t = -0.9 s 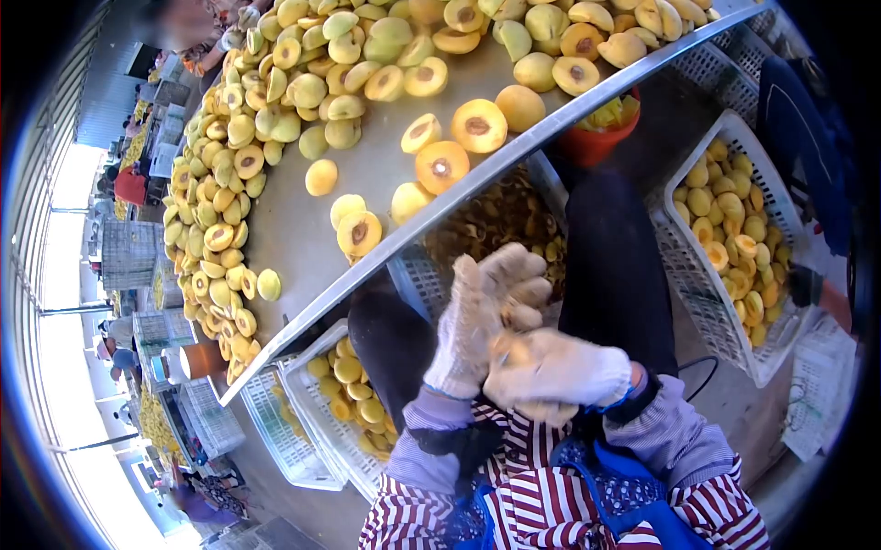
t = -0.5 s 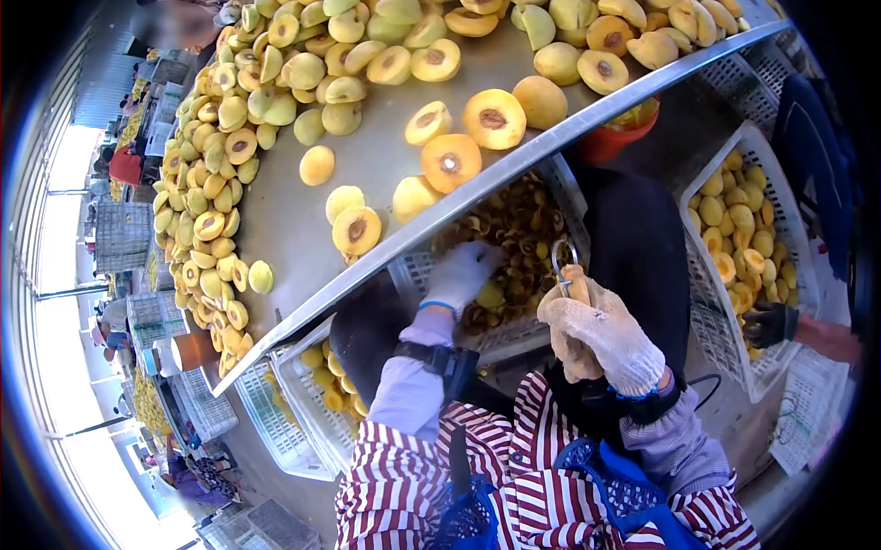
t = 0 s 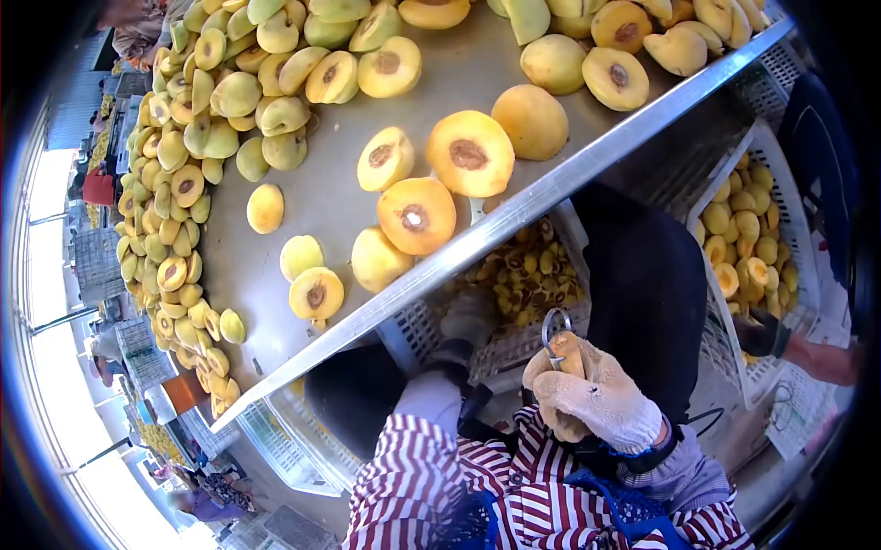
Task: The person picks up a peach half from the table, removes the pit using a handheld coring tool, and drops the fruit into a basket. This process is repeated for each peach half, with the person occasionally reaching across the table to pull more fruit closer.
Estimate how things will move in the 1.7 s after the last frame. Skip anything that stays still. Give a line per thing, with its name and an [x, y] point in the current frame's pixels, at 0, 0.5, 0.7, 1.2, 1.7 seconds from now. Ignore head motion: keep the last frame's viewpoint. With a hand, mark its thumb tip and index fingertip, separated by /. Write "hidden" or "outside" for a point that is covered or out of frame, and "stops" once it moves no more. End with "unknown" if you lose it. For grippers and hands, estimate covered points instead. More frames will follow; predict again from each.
wooden-handled coring tool with metal loop: [563, 346] [517, 398] [479, 437] [411, 489] [374, 515]
yellow peach half: [465, 390] [456, 383] [420, 460] [321, 538] outside
left hand: [490, 308]/[486, 290] [395, 342]/[471, 309] [352, 411]/[432, 361] [288, 492]/[316, 448] outside/[291, 508]
right hand: [532, 382]/[534, 375] [489, 430]/[489, 400] [460, 459]/[468, 427] [394, 516]/[409, 478] [363, 539]/[377, 505]

